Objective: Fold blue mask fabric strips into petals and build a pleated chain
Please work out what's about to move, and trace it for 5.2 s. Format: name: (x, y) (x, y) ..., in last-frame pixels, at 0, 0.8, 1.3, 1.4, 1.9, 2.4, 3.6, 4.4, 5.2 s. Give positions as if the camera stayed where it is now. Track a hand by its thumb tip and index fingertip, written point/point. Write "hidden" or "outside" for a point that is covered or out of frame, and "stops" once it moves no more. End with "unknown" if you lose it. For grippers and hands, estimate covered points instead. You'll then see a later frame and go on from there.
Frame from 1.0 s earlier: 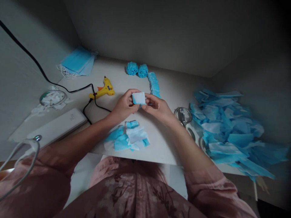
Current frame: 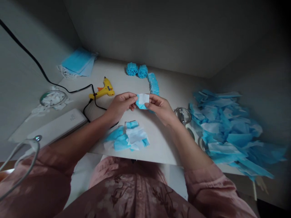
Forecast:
small folded blue-and-white fabric petal: (142, 101) (143, 100) (141, 99) (143, 101) (142, 109) (143, 108) (141, 100) (144, 100) (142, 103)
left hand: (139, 98)/(138, 100) (136, 96)/(137, 93) (143, 106)/(140, 107) (143, 108)/(140, 109) (143, 112)/(138, 113) (145, 110)/(139, 112) (141, 103)/(137, 105) (143, 105)/(140, 104) (143, 107)/(139, 109)
right hand: (144, 103)/(142, 98) (144, 103)/(142, 97) (143, 102)/(142, 96) (146, 101)/(143, 93) (143, 105)/(143, 105) (148, 104)/(143, 106) (151, 96)/(148, 86) (142, 103)/(143, 90) (142, 102)/(142, 99)

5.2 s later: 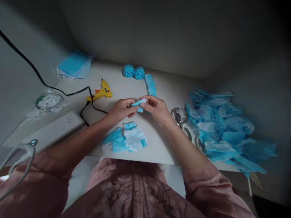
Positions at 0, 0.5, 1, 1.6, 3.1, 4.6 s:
left hand: (140, 108)/(136, 110) (139, 106)/(135, 108) (140, 105)/(135, 108) (138, 103)/(135, 105) (139, 102)/(135, 105) (141, 108)/(136, 110)
right hand: (140, 104)/(139, 100) (145, 103)/(138, 102) (146, 103)/(137, 102) (145, 99)/(142, 91) (138, 105)/(142, 88) (143, 104)/(137, 103)

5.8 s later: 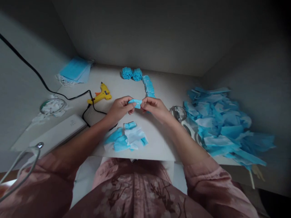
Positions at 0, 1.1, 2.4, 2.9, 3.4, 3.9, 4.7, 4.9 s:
small folded blue-and-white fabric petal: (136, 104) (135, 102) (142, 112) (142, 112) (140, 111) (141, 112) (145, 104) (144, 105)
left hand: (137, 104)/(135, 107) (137, 104)/(135, 105) (143, 112)/(138, 115) (143, 113)/(138, 116) (142, 112)/(139, 114) (143, 113)/(139, 115) (145, 111)/(144, 108) (145, 111)/(140, 112)
right hand: (140, 104)/(143, 107) (177, 111)/(178, 109) (153, 113)/(149, 113) (149, 112)/(145, 112) (146, 115)/(143, 115) (145, 110)/(141, 99) (148, 106)/(146, 93) (145, 107)/(144, 94)

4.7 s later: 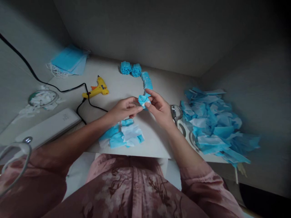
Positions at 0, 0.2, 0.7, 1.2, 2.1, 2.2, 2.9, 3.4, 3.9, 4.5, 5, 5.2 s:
small folded blue-and-white fabric petal: (143, 101) (142, 102) (142, 103) (141, 103) (139, 103) (139, 104) (140, 107) (142, 107) (142, 110) (141, 112) (140, 110) (140, 109)
left hand: (143, 108)/(142, 105) (142, 108)/(137, 109) (140, 107)/(136, 106) (138, 100)/(136, 104) (137, 105)/(134, 105) (138, 106)/(134, 105) (138, 107)/(134, 108) (139, 108)/(136, 110) (140, 111)/(136, 111) (140, 112)/(137, 112) (139, 110)/(137, 109) (138, 108)/(135, 107)
right hand: (146, 103)/(145, 90) (143, 104)/(143, 91) (144, 104)/(144, 92) (144, 104)/(144, 91) (173, 111)/(172, 109) (174, 110)/(172, 109) (177, 108)/(174, 109) (171, 104)/(168, 103) (149, 108)/(144, 106) (148, 111)/(142, 109) (147, 110)/(141, 109) (146, 113)/(139, 109)

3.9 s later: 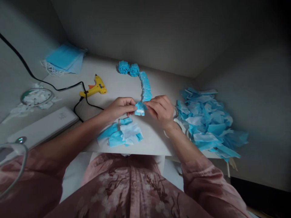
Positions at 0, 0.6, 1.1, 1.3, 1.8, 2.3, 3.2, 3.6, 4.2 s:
small folded blue-and-white fabric petal: (140, 109) (139, 110) (139, 109) (138, 107) (140, 109) (140, 104) (147, 102) (164, 89) (165, 90)
left hand: (138, 109)/(135, 110) (138, 110)/(135, 111) (138, 108)/(135, 108) (137, 107)/(134, 106) (139, 109)/(137, 108) (139, 107)/(135, 108) (135, 100)/(131, 100) (131, 91)/(130, 98) (131, 92)/(131, 98)
right hand: (147, 107)/(143, 104) (146, 109)/(141, 107) (146, 109)/(139, 107) (145, 111)/(137, 108) (142, 109)/(140, 95) (146, 103)/(144, 92) (152, 101)/(151, 92) (168, 92)/(169, 87) (167, 92)/(169, 91)

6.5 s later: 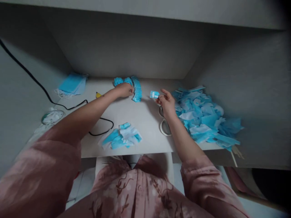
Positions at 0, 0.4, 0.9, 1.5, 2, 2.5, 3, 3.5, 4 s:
small folded blue-and-white fabric petal: (155, 95) (152, 99) (148, 98) stops
blue mask fabric square: (125, 126) (125, 126) (125, 126) (125, 126) (133, 119) (139, 112) (138, 113) (142, 109) (148, 110)
thin white mask fabric square: (129, 133) (129, 133) (129, 133) (129, 133) (133, 127) (131, 117) (130, 117) (128, 132) hidden
left hand: (130, 94)/(132, 95) (130, 99)/(130, 102) (127, 97)/(130, 96) (125, 113)/(129, 112) (122, 142)/(129, 137) (130, 143)/(130, 142) (132, 118)/(130, 109) (121, 126)/(124, 130) (132, 129)/(135, 122)
right hand: (159, 95)/(161, 90) (156, 97)/(157, 90) (152, 95)/(148, 90) (131, 139)/(128, 134) (135, 122)/(136, 124) (140, 110)/(142, 113) (139, 110)/(139, 113) (145, 104)/(146, 109) (152, 107)/(151, 111)

